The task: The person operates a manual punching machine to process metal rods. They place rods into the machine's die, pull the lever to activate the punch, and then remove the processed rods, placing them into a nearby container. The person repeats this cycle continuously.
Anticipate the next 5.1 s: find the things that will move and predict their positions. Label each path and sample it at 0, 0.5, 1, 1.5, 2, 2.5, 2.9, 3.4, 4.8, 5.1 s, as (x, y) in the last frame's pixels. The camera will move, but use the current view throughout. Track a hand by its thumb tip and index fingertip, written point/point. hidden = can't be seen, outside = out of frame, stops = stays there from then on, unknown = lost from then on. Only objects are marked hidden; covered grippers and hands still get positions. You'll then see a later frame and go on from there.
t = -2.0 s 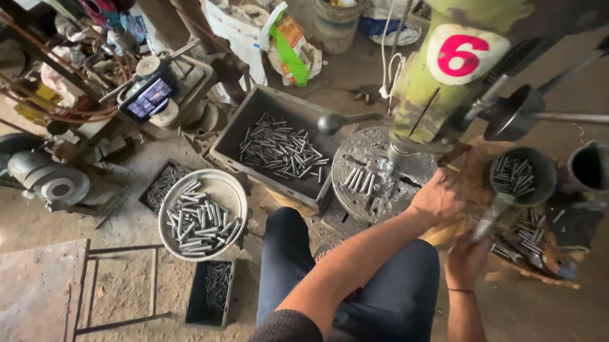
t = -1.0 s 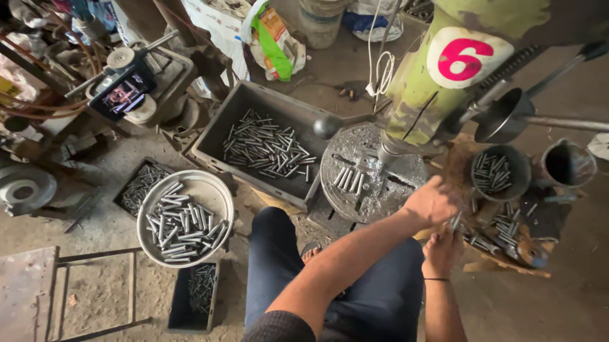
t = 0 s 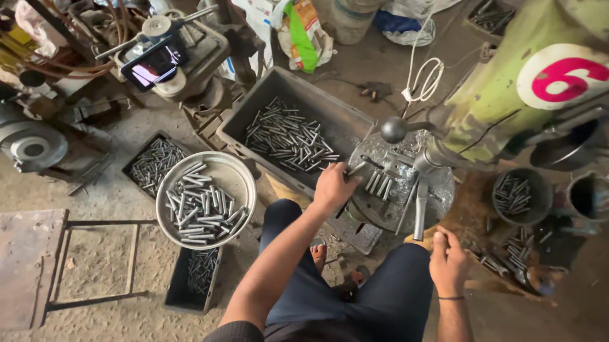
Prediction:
short steel rod: (356, 168) (365, 151) (376, 162) (373, 157) (370, 133) (371, 132) (371, 135) (376, 128) (367, 156) (344, 141)
left hand: (354, 175)/(346, 172) (369, 166)/(372, 162) (369, 165)/(375, 153) (368, 165)/(378, 157) (368, 167)/(374, 161) (373, 164)/(375, 163) (371, 169)/(369, 167) (386, 163)/(387, 153) (349, 155)/(356, 146) (335, 146)/(340, 135)
right hand: (437, 234)/(437, 228) (439, 247)/(443, 242) (440, 252)/(444, 248) (439, 250)/(442, 246) (454, 262)/(456, 258) (448, 259)/(451, 254) (450, 265)/(452, 261) (443, 252)/(446, 247) (444, 256)/(448, 252) (445, 260)/(449, 256)

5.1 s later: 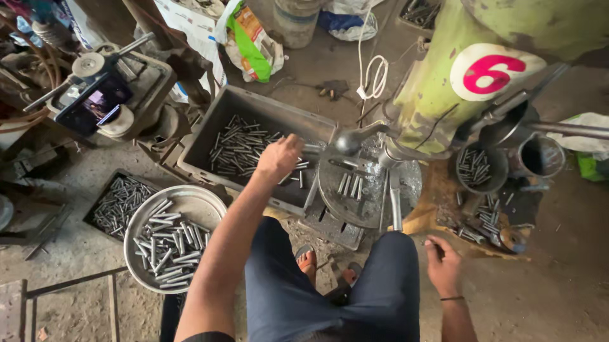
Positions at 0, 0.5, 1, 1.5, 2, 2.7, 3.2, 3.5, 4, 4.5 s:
short steel rod: (310, 148) (297, 144) (300, 145) (304, 147) (308, 147) (319, 147) (312, 144) (343, 161) (344, 165) (349, 162)
left hand: (302, 155)/(306, 143) (288, 151)/(293, 142) (288, 152)/(292, 146) (291, 156)/(295, 147) (293, 156)/(300, 142) (311, 156)/(312, 150) (302, 156)/(308, 144) (328, 166)/(332, 160) (330, 170)/(335, 160) (332, 169)/(341, 155)
right hand: (428, 243)/(431, 238) (446, 248)/(448, 243) (450, 250)/(452, 246) (448, 253)/(452, 248) (455, 253)/(460, 250) (467, 269)/(472, 266) (473, 267)/(476, 266) (464, 261)/(469, 258) (467, 264)/(473, 262) (482, 274)/(487, 274)

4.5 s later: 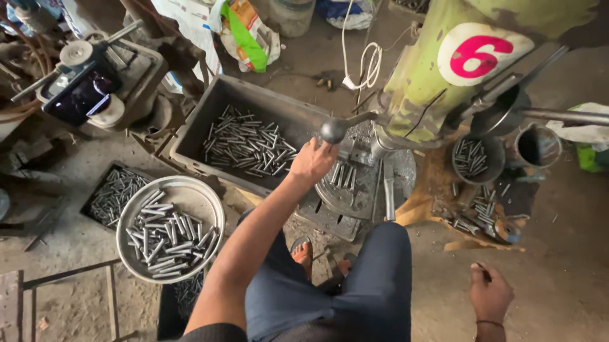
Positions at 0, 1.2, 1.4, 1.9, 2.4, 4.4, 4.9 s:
three-spoke machine feed lever: (520, 111) (520, 111) (520, 111) (520, 111) (521, 100) hidden (504, 110)
left hand: (326, 159)/(335, 145) (317, 151)/(324, 142) (325, 146)/(326, 141) (351, 149)/(362, 141) (337, 164)/(333, 158) (162, 193)/(158, 186) (174, 189)/(168, 182)
right hand: (474, 263)/(479, 263) (480, 264)/(486, 265) (487, 273)/(489, 272) (484, 184)/(484, 180) outside/(591, 29) unknown

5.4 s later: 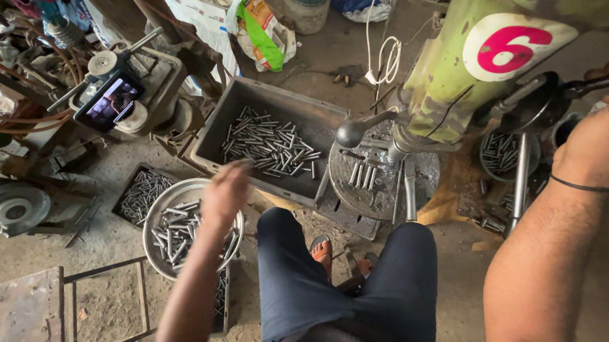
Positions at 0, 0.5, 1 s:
small bunch of steel rods: (244, 168) (349, 171) (348, 171)
left hand: (245, 178)/(249, 165) (343, 191)/(348, 182) (351, 205)/(355, 192)

